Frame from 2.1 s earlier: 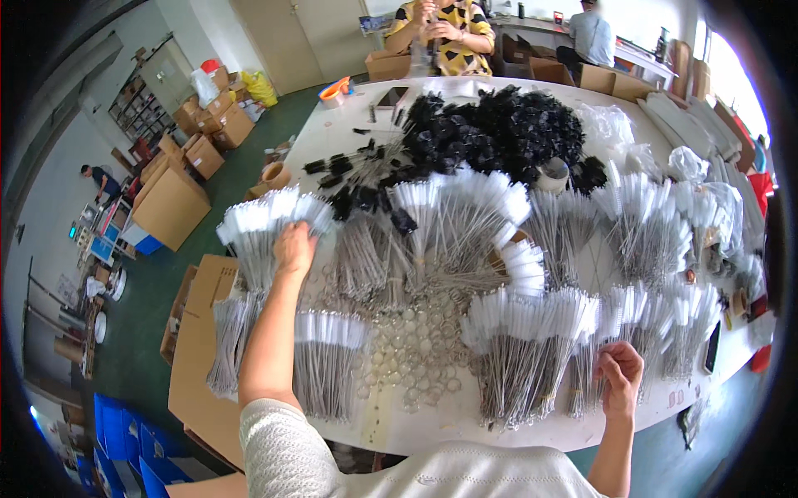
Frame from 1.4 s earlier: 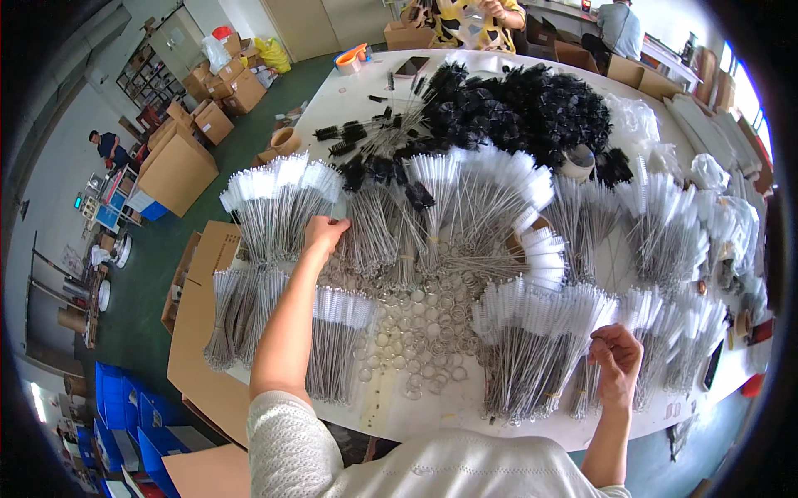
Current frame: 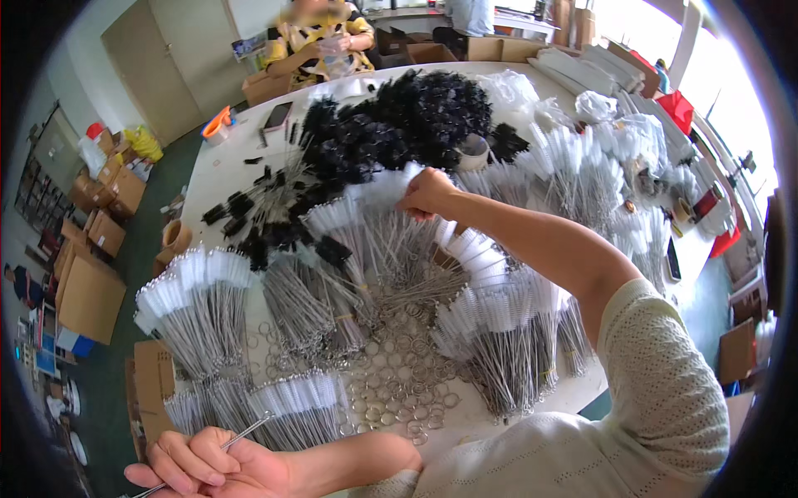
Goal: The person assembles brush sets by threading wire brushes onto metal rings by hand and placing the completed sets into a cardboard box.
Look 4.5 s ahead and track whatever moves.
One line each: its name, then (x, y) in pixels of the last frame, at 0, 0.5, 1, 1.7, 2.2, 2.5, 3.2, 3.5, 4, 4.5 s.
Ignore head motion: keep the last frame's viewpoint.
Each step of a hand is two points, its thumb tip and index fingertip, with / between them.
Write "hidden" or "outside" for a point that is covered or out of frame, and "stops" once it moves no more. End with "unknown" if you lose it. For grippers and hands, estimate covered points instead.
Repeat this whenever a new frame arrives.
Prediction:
bunch of large white wire brushes: (187, 471) hidden hidden hidden hidden (231, 300) (584, 249) (536, 386) (640, 340) (642, 366)
left hand: outside/(174, 493) (165, 494)/(201, 481) (204, 497)/(255, 474) (194, 441)/(259, 414) (256, 366)/(311, 356) (275, 347)/(335, 363) (573, 299)/(578, 276) (580, 328)/(581, 324) (615, 382)/(635, 366) (581, 473)/(591, 464)
right hand: (402, 206)/(413, 213) (470, 158)/(470, 161) (487, 199)/(488, 194) (543, 115)/(539, 119) (606, 185)/(613, 183) (619, 157)/(623, 161) (593, 278)/(572, 278) (623, 300)/(599, 292) (647, 325)/(635, 328) (599, 381)/(599, 376)

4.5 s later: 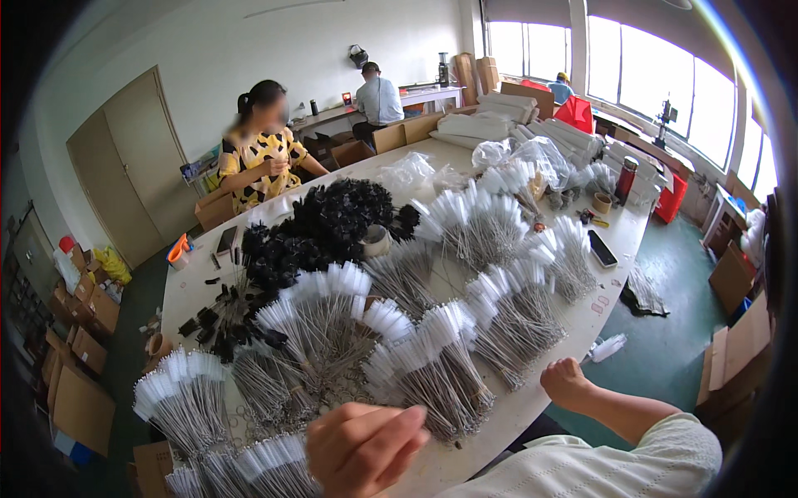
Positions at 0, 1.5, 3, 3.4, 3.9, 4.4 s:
bunch of large white wire brushes: (596, 354) (480, 410) (575, 357) (575, 353) (583, 361) (588, 361)
left hand: (428, 425)/(421, 411) (469, 411)/(456, 382) (467, 423)/(467, 381) (464, 423)/(463, 382) (487, 410)/(486, 382) (356, 442)/(348, 441)
right hand: (557, 385)/(556, 381) (468, 405)/(462, 410) (536, 398)/(537, 397) stops

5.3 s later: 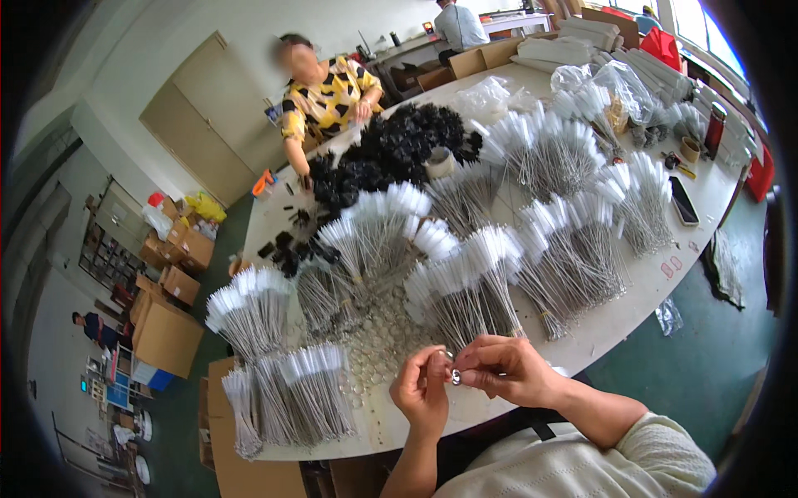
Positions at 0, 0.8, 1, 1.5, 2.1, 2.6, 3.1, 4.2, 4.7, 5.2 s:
bunch of large white wire brushes: (517, 371) (553, 343) (510, 359) (463, 399) (494, 389) stops
bunch of thin white wire brushes: hidden hidden hidden hidden hidden hidden (477, 256) (643, 179) (612, 167) (452, 328)
metal ring: (446, 357) (444, 406) (435, 411) (430, 402) (429, 425) (423, 420) stops
left hand: (438, 355)/(439, 350) (438, 407)/(445, 390) (432, 413)/(426, 390) (425, 406)/(416, 384) (365, 395)/(361, 389) (342, 385)/(335, 389) (274, 399)/(269, 404) (250, 396)/(252, 394) (401, 358)/(408, 347) (482, 357)/(479, 338)
right hand: (467, 378)/(461, 375) (469, 407)/(451, 398) (462, 406)/(452, 395) (441, 402)/(442, 404) (451, 421)/(439, 419) (463, 302)/(470, 295) (485, 267)/(483, 273) (641, 190)/(646, 189) (605, 191)/(590, 200) (468, 360)/(445, 333)

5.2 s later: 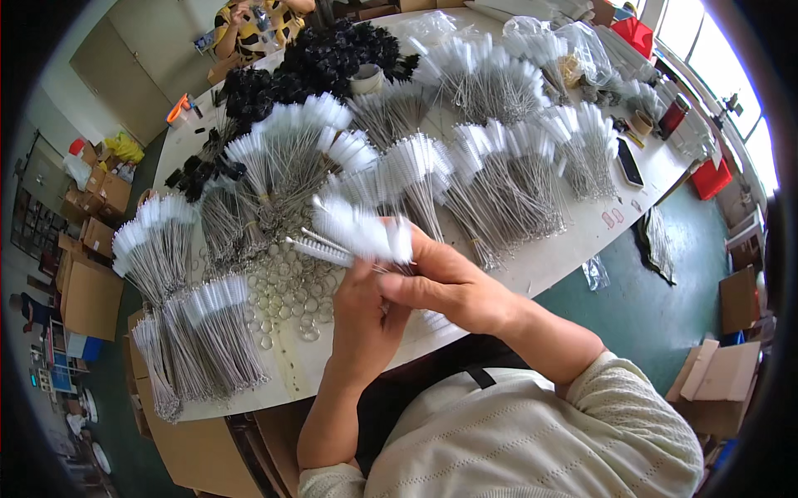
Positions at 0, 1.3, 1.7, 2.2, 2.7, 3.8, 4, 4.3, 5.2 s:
bunch of large white wire brushes: (426, 324) (426, 324) (416, 329) (423, 336) (391, 362) (370, 347) (356, 347) (344, 341) (282, 467)
bunch of thin white wire brushes: (368, 247) (503, 320) (526, 297) (451, 332) (396, 356) (366, 345) (353, 346) (340, 342) (276, 475)
metal ring: (341, 365) (341, 365) (337, 365) (349, 356) (352, 346) (329, 312) (312, 313) (293, 308) (262, 453)
left hand: (405, 286)/(401, 262) (439, 377)/(417, 353) (339, 368)/(330, 370) (341, 357)/(344, 341) (352, 354)/(341, 325) (319, 310)/(324, 302) (295, 306)/(311, 299) (281, 301)/(293, 300) (259, 455)/(261, 453)
right hand: (389, 284)/(358, 251) (455, 347)/(456, 349) (479, 308)/(474, 305) (395, 358)/(388, 350) (386, 342)/(382, 347) (353, 312)/(349, 313) (344, 316)/(337, 317) (324, 322)/(319, 317) (345, 361)/(348, 363)

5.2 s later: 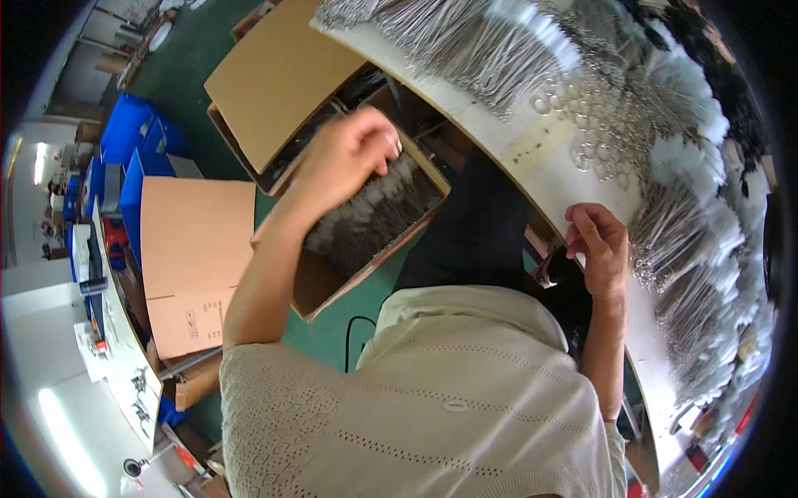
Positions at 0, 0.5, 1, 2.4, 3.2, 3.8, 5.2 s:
bunch of large white wire brushes: (368, 174) (348, 239) hidden hidden hidden hidden hidden
bunch of thin white wire brushes: (368, 174) (349, 239) hidden hidden hidden hidden hidden
bunch of large white wire brushes: hidden hidden hidden outside hidden (669, 15) (700, 199)
left hand: (392, 141)/(391, 142) (370, 251)/(367, 247) outside (572, 15)/(564, 16) unknown
right hand: (578, 213)/(568, 214) (570, 214)/(563, 217) (650, 231)/(640, 231) (668, 74)/(670, 78) (725, 180)/(725, 190) unknown

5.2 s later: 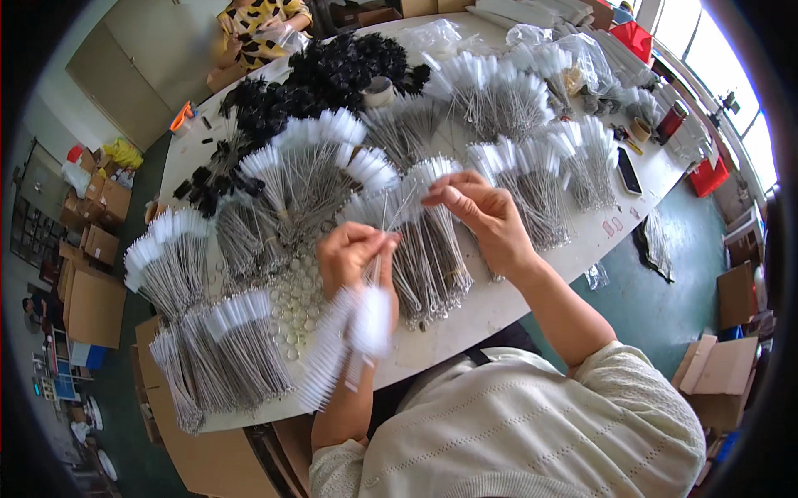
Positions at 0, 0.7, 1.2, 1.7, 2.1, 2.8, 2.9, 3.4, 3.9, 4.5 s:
bunch of large white wire brushes: (364, 299) (548, 256) (555, 255) (444, 310) (444, 309) (453, 289) (424, 332) (427, 306) (439, 326) (432, 328)
metal ring: hidden hidden hidden (343, 315) (366, 332) (356, 341) (358, 337) (353, 321) (366, 365) (366, 358)
left hand: (389, 239)/(386, 235) (438, 344)/(433, 330) (385, 325)/(380, 314) (330, 310)/(337, 307) (353, 326)/(351, 317) (358, 346)/(346, 321) (359, 343)/(344, 317) (346, 328)/(343, 299) (246, 346)/(238, 351) (238, 342)/(234, 343)
right hand: (442, 203)/(419, 203) (507, 307)/(506, 301) (478, 327)/(479, 321) (387, 321)/(383, 320) (385, 353)/(377, 346) (385, 360)/(378, 354) (383, 346)/(380, 343) (370, 330)/(369, 325) (390, 369)/(374, 362) (410, 236)/(416, 229)

